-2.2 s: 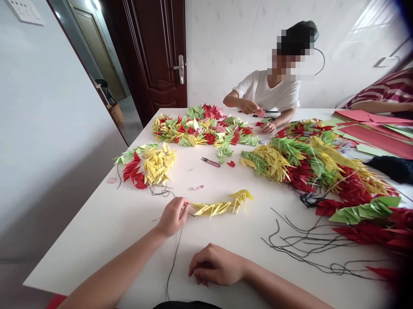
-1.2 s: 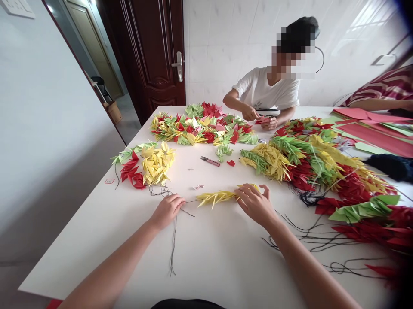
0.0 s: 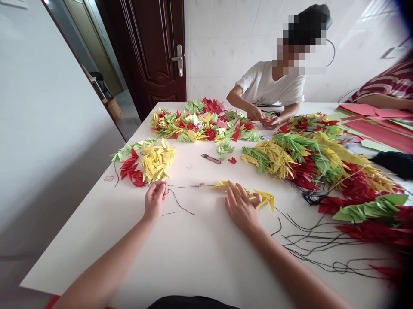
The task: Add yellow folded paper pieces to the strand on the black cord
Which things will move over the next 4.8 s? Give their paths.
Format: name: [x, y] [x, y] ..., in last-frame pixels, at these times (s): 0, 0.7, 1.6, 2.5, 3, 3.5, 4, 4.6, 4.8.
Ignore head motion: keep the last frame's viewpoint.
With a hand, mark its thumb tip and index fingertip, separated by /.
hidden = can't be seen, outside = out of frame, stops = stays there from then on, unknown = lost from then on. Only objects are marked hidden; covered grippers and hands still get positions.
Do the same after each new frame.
left hand: [165, 184]/[166, 185] [185, 206]/[191, 196] [193, 210]/[200, 199] stops
right hand: [232, 196]/[224, 186] [219, 218]/[206, 212] [216, 216]/[207, 214] stops

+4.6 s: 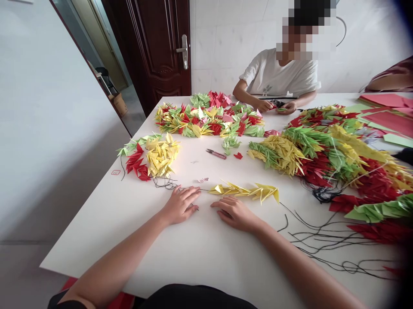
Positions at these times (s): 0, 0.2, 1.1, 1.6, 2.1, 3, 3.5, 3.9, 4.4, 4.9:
yellow folded paper strand on black cord: [245, 191] [245, 191] [235, 182] [227, 186] stops
left hand: [197, 206]/[203, 194] [197, 205]/[202, 196] [185, 193]/[184, 201] [199, 201]/[200, 189] [198, 190]/[201, 183] [207, 202]/[208, 193] [200, 196]/[201, 192] [202, 194]/[198, 199] [205, 201]/[199, 206] [195, 192]/[192, 198]
right hand: [220, 211]/[212, 208] [219, 210]/[211, 209] [225, 200]/[214, 188] [224, 211]/[212, 207] [225, 202]/[216, 192] [213, 199]/[217, 205] [220, 191]/[222, 201] [215, 193]/[220, 204] [215, 193]/[219, 203] [218, 191]/[220, 199]

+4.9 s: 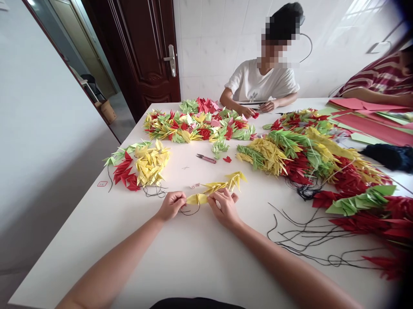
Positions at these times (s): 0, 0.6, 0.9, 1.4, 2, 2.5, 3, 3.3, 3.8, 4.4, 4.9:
left hand: [187, 200]/[183, 206] [184, 196]/[180, 203] [181, 195]/[178, 201] [179, 196]/[174, 201] [192, 216]/[185, 218] [194, 206]/[196, 206] [195, 218]/[202, 218] [197, 209]/[194, 211] [194, 203]/[191, 209] [190, 199]/[186, 206] [197, 204]/[187, 211]
right hand: [210, 197]/[212, 205] [211, 195]/[212, 203] [210, 195]/[211, 204] [211, 200]/[205, 194] [212, 194]/[206, 191] [216, 196]/[210, 193] [211, 194]/[210, 197] [212, 196]/[212, 199] [213, 199]/[215, 204] [216, 197]/[217, 205] [202, 216]/[197, 211]

